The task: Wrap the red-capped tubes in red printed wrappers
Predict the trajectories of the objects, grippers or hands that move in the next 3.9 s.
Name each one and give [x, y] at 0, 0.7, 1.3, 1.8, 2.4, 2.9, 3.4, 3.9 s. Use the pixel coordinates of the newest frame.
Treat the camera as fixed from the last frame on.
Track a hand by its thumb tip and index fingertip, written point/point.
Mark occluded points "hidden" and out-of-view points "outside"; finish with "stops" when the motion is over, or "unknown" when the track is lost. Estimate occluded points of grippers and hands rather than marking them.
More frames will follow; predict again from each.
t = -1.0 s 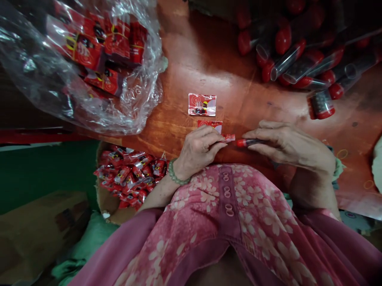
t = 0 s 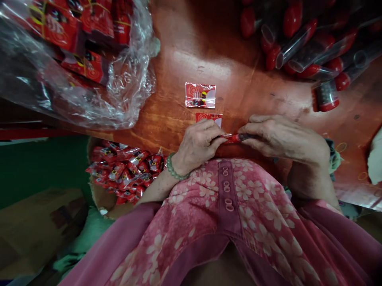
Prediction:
red-capped clear tube: [241, 137] [240, 133] [245, 130] [218, 123] [208, 108] [208, 103] [209, 110] [204, 118]
red printed wrapper: [227, 137] [223, 138] [220, 132] [193, 111] [184, 83] [189, 84] [187, 88] [181, 89]
left hand: [227, 138]/[223, 140] [231, 142]/[230, 141] [230, 135]/[226, 120] [208, 123]/[209, 128] [190, 98]/[210, 114] [197, 98]/[209, 117] [204, 94]/[214, 97] [200, 101]/[209, 100]
right hand: [243, 140]/[240, 142] [236, 140]/[228, 141] [239, 138]/[234, 129] [220, 126]/[216, 117] [211, 114]/[213, 104] [209, 111]/[212, 102] [204, 116]/[211, 109] [203, 126]/[206, 119]

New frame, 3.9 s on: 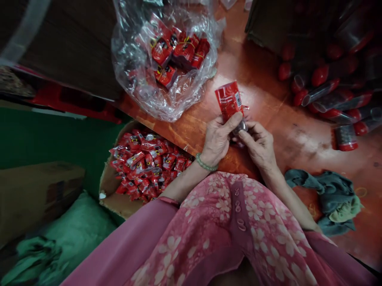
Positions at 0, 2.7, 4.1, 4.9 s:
red-capped clear tube: [346, 137] [346, 137] [286, 137] [270, 150]
red printed wrapper: hidden [236, 136] [247, 142] [250, 150]
left hand: [244, 111]/[246, 114] [234, 145]/[239, 139] [248, 144]/[239, 144] [255, 154]/[246, 152]

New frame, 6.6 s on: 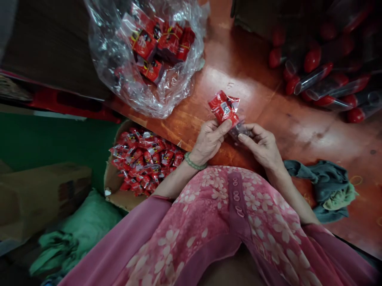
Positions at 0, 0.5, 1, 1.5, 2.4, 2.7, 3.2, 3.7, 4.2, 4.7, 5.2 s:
red-capped clear tube: [238, 130] [232, 123] [251, 123] [244, 130] [228, 125] [231, 124] [228, 124] [225, 125] [222, 122] [226, 121] [226, 114]
red printed wrapper: [223, 110] [231, 102] [247, 105] [238, 112] [224, 108] [228, 106] [226, 107] [225, 107] [222, 104] [226, 104] [231, 105]
left hand: [235, 121]/[240, 124] [237, 124]/[240, 116] [254, 123]/[252, 129] [251, 123]/[248, 125] [234, 116]/[238, 115] [237, 115]/[237, 122] [236, 118]/[234, 117] [231, 112]/[233, 114] [231, 111]/[234, 112] [233, 114]/[234, 110] [236, 115]/[240, 122]
right hand: [238, 136]/[238, 131] [236, 134]/[234, 129] [246, 135]/[246, 133] [238, 138]/[239, 134] [233, 132]/[240, 113] [234, 133]/[239, 111] [231, 134]/[237, 114] [233, 132]/[238, 114] [232, 129]/[237, 115] [233, 127]/[239, 109] [239, 118]/[242, 107]

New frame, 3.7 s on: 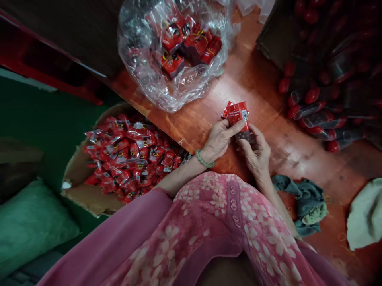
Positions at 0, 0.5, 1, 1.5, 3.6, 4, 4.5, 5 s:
red-capped clear tube: [242, 133] [242, 129] [246, 129] [249, 125] hidden hidden hidden hidden
small stack of red printed wrappers: [227, 110] [227, 110] [227, 110] [227, 110] [234, 114] [234, 110] [237, 112] [237, 112]
left hand: [247, 122]/[244, 124] [248, 121]/[245, 123] [248, 124]/[246, 120] [251, 126]/[250, 132] [236, 149]/[242, 138] [233, 127]/[244, 122] [241, 128]/[243, 126] [242, 123]/[240, 125]
right hand: [240, 141]/[246, 125] [241, 138]/[247, 126] [242, 136]/[249, 121] [251, 128]/[251, 119] [238, 129]/[236, 128] [241, 129]/[237, 131] [295, 117]/[309, 104] [311, 120]/[319, 108]

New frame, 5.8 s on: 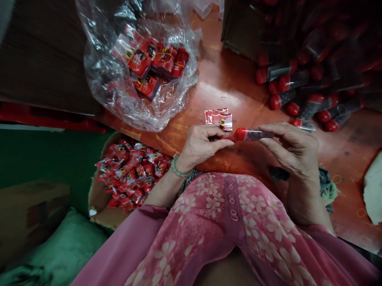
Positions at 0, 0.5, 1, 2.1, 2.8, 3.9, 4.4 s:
red-capped clear tube: [252, 135] [246, 143] [241, 147] [239, 145] [226, 125] [218, 121] [217, 118]
red printed wrapper: [227, 138] [227, 144] [231, 150] [228, 157] [203, 117] [199, 110] [199, 108]
left hand: [234, 142]/[229, 140] [231, 146]/[229, 147] [236, 154]/[231, 153] [238, 155]/[237, 154] [215, 125]/[216, 130] [215, 113]/[218, 119] [213, 109]/[222, 116]
right hand: [261, 140]/[256, 129] [253, 147]/[242, 143] [246, 147]/[237, 148] [239, 147]/[233, 146] [230, 128]/[227, 121] [219, 129]/[222, 119] [219, 126]/[226, 120]

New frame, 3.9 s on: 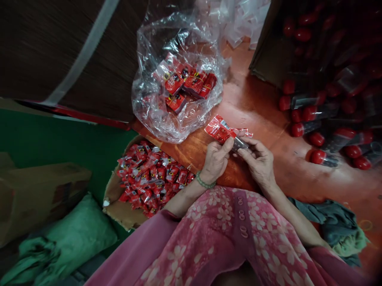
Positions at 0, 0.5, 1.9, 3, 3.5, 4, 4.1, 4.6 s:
red-capped clear tube: hidden hidden hidden hidden hidden [314, 140] [289, 147] [259, 160]
red printed wrapper: hidden hidden hidden [239, 143] [241, 140] [243, 145] [244, 149] [242, 158]
small stack of red printed wrappers: [242, 133] [242, 133] [235, 136] [230, 133] [234, 136] stops
right hand: [237, 151]/[240, 140] [238, 149]/[245, 142] [238, 145]/[239, 135] [244, 146]/[238, 143] [328, 144]/[346, 137] [300, 152]/[301, 136] [289, 156]/[286, 142] [264, 166]/[254, 155]

